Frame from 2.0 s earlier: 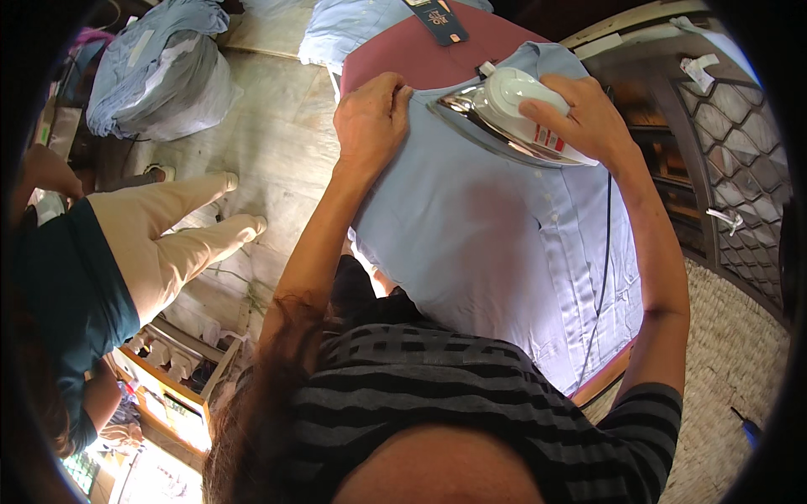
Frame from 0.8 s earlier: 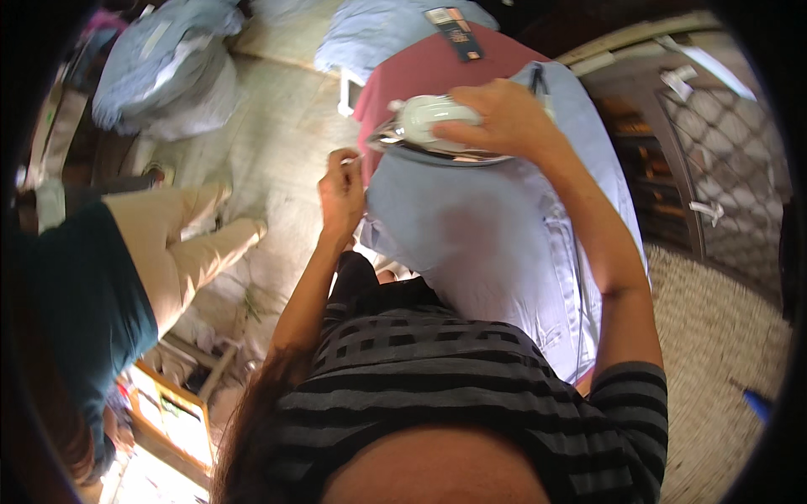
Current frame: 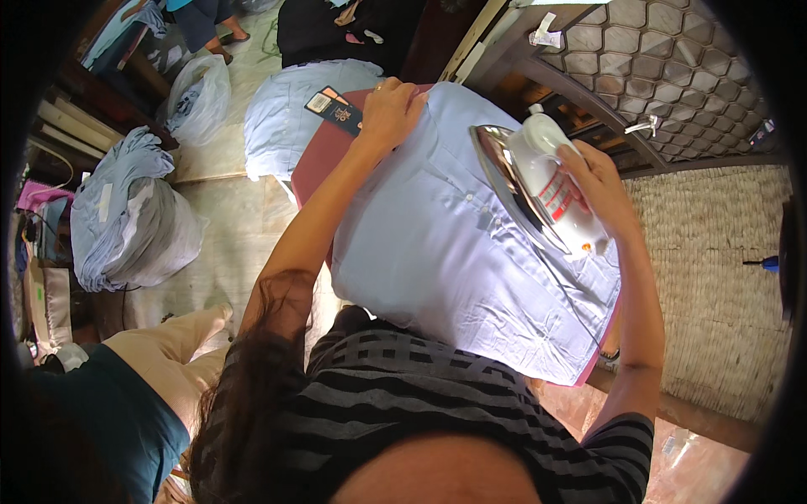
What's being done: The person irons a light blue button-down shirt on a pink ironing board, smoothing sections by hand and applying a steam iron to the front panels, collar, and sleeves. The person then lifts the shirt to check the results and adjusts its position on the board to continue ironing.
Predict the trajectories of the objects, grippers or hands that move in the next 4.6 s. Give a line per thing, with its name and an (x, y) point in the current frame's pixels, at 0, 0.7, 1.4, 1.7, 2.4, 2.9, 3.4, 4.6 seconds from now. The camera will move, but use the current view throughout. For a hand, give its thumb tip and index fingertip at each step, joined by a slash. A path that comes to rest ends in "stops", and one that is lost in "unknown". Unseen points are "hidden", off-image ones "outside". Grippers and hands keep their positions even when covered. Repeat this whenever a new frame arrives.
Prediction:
white steam iron: (540, 184) (487, 135) (482, 150) (488, 151) (457, 148) (609, 253) (572, 327) (522, 278)
left hand: (425, 100)/(417, 92) (419, 94)/(410, 96) (480, 265)/(488, 239) (499, 289)/(506, 253) (515, 311)/(528, 283) (484, 232)/(488, 220) (480, 230)/(490, 223) (462, 209)/(473, 179)
right hand: (560, 151)/(558, 171) (492, 117)/(500, 124) (481, 136)/(488, 133) (493, 136)/(500, 135) (453, 137)/(460, 124) (623, 231)/(617, 242) (595, 318)/(586, 316) (530, 281)/(541, 277)

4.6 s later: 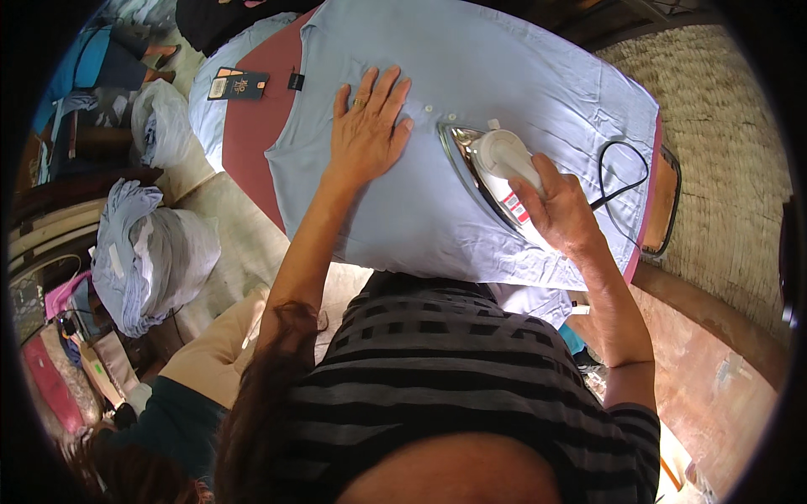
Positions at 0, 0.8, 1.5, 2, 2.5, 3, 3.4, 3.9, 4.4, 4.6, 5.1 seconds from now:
white steam iron: (504, 180) (497, 181) (510, 201) (473, 182) (463, 176) (448, 174) (495, 204) (467, 164) (472, 178) (449, 158) (439, 149)
left hand: (408, 119)/(407, 81) (406, 121)/(406, 84) (399, 157)/(423, 143) (357, 111)/(339, 106) (354, 104)/(339, 105) (352, 101)/(337, 98) (407, 120)/(409, 89) (410, 124)/(410, 85) (410, 126)/(405, 81) (407, 125)/(403, 80) (404, 120)/(401, 80)
right hand: (515, 182)/(531, 173) (508, 189)/(519, 176) (522, 200)/(535, 196) (479, 183)/(491, 174) (468, 186)/(484, 179) (449, 175)/(463, 167) (504, 199)/(513, 206) (467, 149)/(494, 152) (475, 162)/(501, 168) (450, 149)/(480, 151) (439, 139)/(469, 140)

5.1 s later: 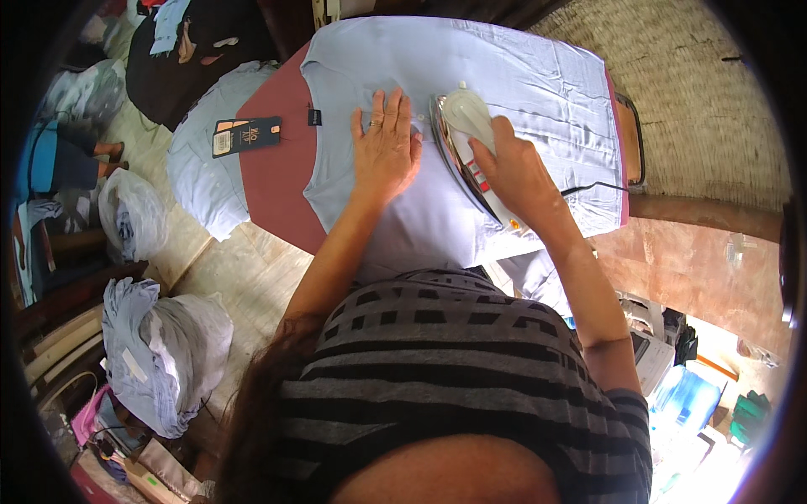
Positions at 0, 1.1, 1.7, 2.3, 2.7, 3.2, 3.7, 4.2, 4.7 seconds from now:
white steam iron: (472, 151) (540, 141) (528, 147) (589, 189) (600, 172) (618, 174) (586, 153) (528, 199) (430, 191)
left hand: (417, 135)/(407, 100) (465, 160)/(472, 141) (451, 142)/(450, 131) (511, 164)/(519, 127) (543, 169)/(545, 129) (548, 173)/(552, 135) (554, 224)/(550, 195) (337, 208)/(313, 193) (308, 182)/(298, 193)
right hand: (472, 143)/(492, 138) (553, 134)/(548, 136) (533, 140)/(529, 134) (602, 192)/(602, 177) (615, 171)/(616, 159) (633, 172)/(635, 159) (592, 142)/(592, 139) (531, 196)/(517, 179) (425, 180)/(432, 167)

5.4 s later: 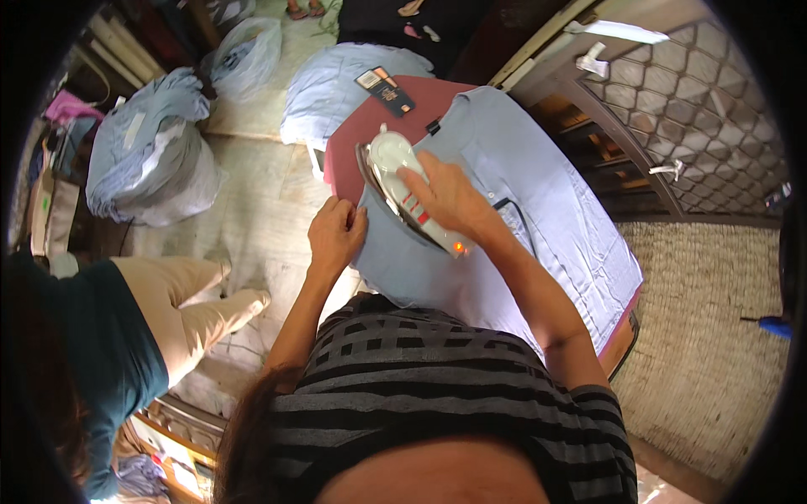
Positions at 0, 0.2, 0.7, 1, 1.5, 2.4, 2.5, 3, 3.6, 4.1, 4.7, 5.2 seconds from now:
white steam iron: (406, 189) (487, 218) (539, 149) (506, 110) (509, 125) (494, 144) (500, 145) (481, 144) (467, 153) (541, 163) (595, 346) (566, 270)
left hand: (364, 211)/(352, 219) (379, 184)/(367, 185) (453, 100)/(451, 94) (444, 94)/(444, 90) (440, 114)/(443, 107) (475, 256)/(488, 233) (479, 268)/(494, 242) (489, 277)/(502, 252) (493, 279)/(506, 253) (483, 274)/(500, 252) (468, 158)/(460, 139) (466, 150)/(456, 146)
right hand: (409, 171)/(423, 174) (501, 193)/(500, 196) (551, 133)/(553, 147) (508, 88)/(514, 101) (512, 106)/(511, 117) (505, 134)/(511, 137) (508, 133)/(515, 136) (493, 141)/(502, 134) (482, 154)/(486, 141) (549, 158)/(554, 153) (619, 344)/(611, 345) (569, 269)/(579, 264)

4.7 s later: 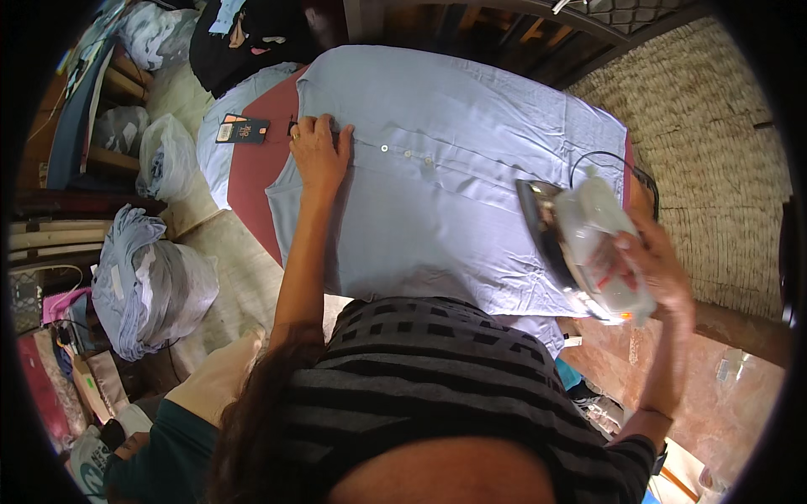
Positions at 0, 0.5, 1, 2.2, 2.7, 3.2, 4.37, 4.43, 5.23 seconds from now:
white steam iron: (589, 247) (519, 170) (467, 134) (506, 212) (466, 209) (481, 223) (421, 207) (426, 209) (477, 175)
light blue buttoned shirt: (444, 176) (448, 181) (443, 182) (447, 178) (442, 176) (443, 174) (442, 173) (445, 175) (466, 188)
left hand: (351, 126)/(332, 116) (345, 120)/(333, 125) (334, 117)/(324, 120) (346, 145)/(333, 150) (342, 144)/(330, 148) (347, 140)/(334, 144) (345, 140)/(331, 145) (345, 142)/(331, 144) (406, 182)/(398, 144)
right hand: (617, 233)/(611, 234) (520, 169)/(532, 156) (461, 125)/(479, 105) (511, 202)/(530, 197) (474, 213)/(492, 204) (487, 221)/(500, 219) (424, 218)/(446, 217) (429, 221)/(451, 219) (472, 176)/(486, 167)

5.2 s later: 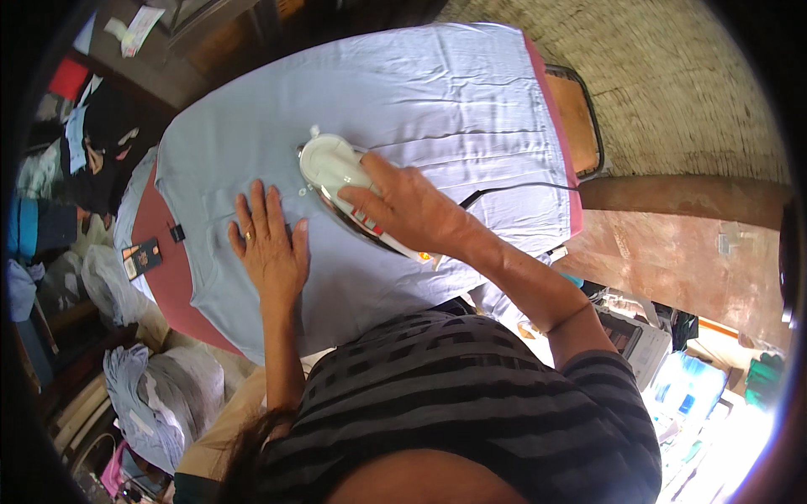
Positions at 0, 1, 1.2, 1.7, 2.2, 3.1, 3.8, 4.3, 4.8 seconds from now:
white steam iron: (354, 192) (586, 125) (583, 121) (583, 111) stops
light blue buttoned shirt: (372, 170) (372, 170) (372, 170) (339, 182) (293, 173) (365, 252) (597, 244) (601, 278) (585, 286)
left hand: (301, 221)/(272, 190) (351, 321)/(310, 337) (363, 321)/(328, 343) (395, 312)/(370, 298) (398, 300)/(388, 283) (326, 472)/(288, 479) (233, 41)/outside (641, 185)/(651, 172) (619, 235)/(627, 226)
right hand: (348, 198)/(362, 173) (594, 99)/(587, 107) (590, 97)/(584, 105) (365, 30)/(380, 28) (324, 27)/(325, 32) outside (725, 284)/(729, 277) (690, 364)/(692, 363) (653, 384)/(655, 381)

